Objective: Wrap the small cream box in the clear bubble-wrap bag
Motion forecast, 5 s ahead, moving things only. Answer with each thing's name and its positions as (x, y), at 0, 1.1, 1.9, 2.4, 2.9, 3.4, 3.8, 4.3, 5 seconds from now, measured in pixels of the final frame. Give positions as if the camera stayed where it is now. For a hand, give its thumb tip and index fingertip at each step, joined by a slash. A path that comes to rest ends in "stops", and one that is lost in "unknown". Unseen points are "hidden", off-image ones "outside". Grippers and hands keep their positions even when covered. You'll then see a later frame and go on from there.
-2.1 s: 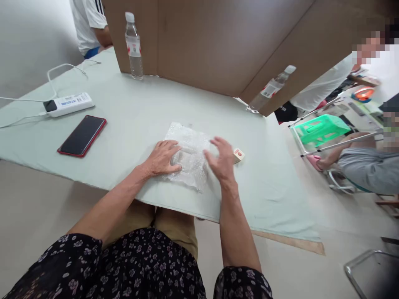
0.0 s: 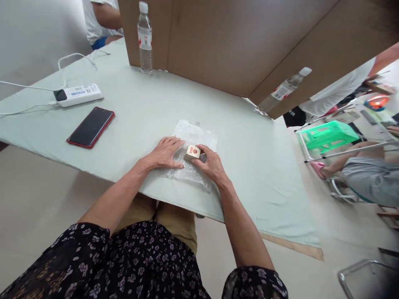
clear bubble-wrap bag: (194, 154) (196, 144) (194, 146) (195, 144) (191, 143) (192, 143) (196, 142) (200, 144) (201, 149)
left hand: (182, 166)/(186, 143) (191, 149)/(185, 151) (190, 151)/(184, 152) (188, 150)/(182, 152) (176, 149)/(165, 145) (183, 148)/(172, 151) (178, 151)/(174, 150) (188, 152)/(189, 150) (190, 156)/(192, 152)
right hand: (192, 159)/(192, 148) (203, 151)/(203, 153) (212, 150)/(213, 147) (191, 159)/(192, 151) (190, 158)/(188, 151) (189, 158)/(188, 152) (188, 158)/(187, 153) (191, 159)/(189, 156) (214, 165)/(218, 158)

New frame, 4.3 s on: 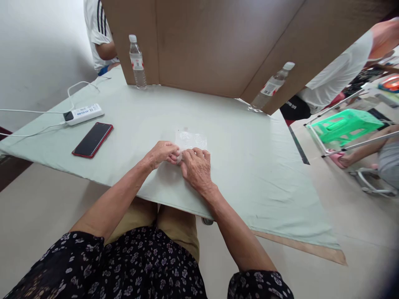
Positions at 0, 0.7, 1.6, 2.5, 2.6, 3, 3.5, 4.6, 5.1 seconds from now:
clear bubble-wrap bag: (190, 145) (193, 150) (189, 147) (184, 145) (184, 145) (188, 149) (191, 152) stops
left hand: (179, 153)/(179, 152) (182, 158)/(184, 154) (184, 158)/(187, 155) (185, 159)/(188, 148) (186, 156)/(186, 148) (183, 157)/(187, 149) (182, 160)/(186, 157) (182, 161)/(192, 150) (183, 161)/(193, 157)
right hand: (183, 161)/(181, 157) (207, 164)/(212, 158) (195, 153)/(204, 140) (188, 159)/(186, 143) (188, 161)/(186, 144) (195, 160)/(198, 149) (199, 150)/(200, 150) (196, 138)/(195, 137) (204, 141)/(205, 137)

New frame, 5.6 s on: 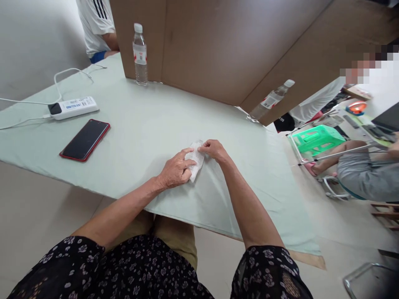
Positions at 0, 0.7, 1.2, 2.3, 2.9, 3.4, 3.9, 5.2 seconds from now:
clear bubble-wrap bag: (196, 160) (195, 159) (195, 159) (188, 174) (189, 165) (187, 167) stops
left hand: (185, 170)/(196, 165) (185, 170)/(196, 166) (186, 169)/(189, 149) (184, 176)/(193, 163) (186, 166)/(182, 167) (185, 164)/(181, 165) (188, 171)/(189, 168) (187, 167)/(186, 166)
right hand: (198, 149)/(203, 149) (198, 145)/(199, 143) (201, 145)/(203, 144) (190, 180)/(184, 177) (186, 173)/(189, 163) (184, 174)/(186, 162) (186, 170)/(189, 166) (187, 167)/(192, 154)

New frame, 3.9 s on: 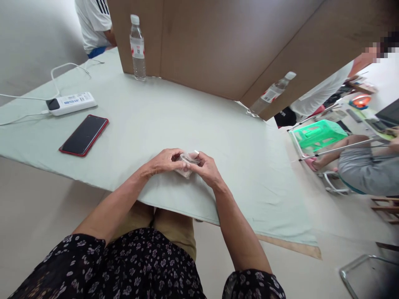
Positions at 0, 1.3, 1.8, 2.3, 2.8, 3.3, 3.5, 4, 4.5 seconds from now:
left hand: (186, 165)/(188, 163) (186, 161)/(185, 160) (181, 154)/(179, 159) (182, 159)/(181, 147) (182, 158)/(180, 153) (183, 158)/(180, 156) (183, 159)/(180, 157) (182, 157)/(180, 157) (180, 156)/(180, 158)
right hand: (185, 164)/(188, 160) (186, 161)/(191, 148) (183, 161)/(188, 149) (185, 157)/(187, 150) (188, 152)/(186, 153) (184, 149)/(183, 145) (187, 147)/(186, 142) (186, 150)/(186, 143) (187, 157)/(183, 149)

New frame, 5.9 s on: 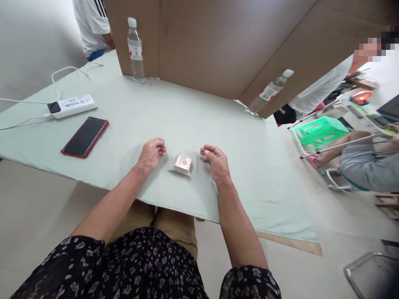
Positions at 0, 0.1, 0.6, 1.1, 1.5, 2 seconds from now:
left hand: (164, 143)/(162, 141) (167, 145)/(164, 142) (175, 152)/(174, 151) (178, 159)/(179, 157) stops
right hand: (204, 150)/(204, 147) (198, 153)/(198, 149) (195, 154)/(195, 151) (185, 145)/(187, 137) (188, 153)/(185, 147) (184, 167)/(179, 159)

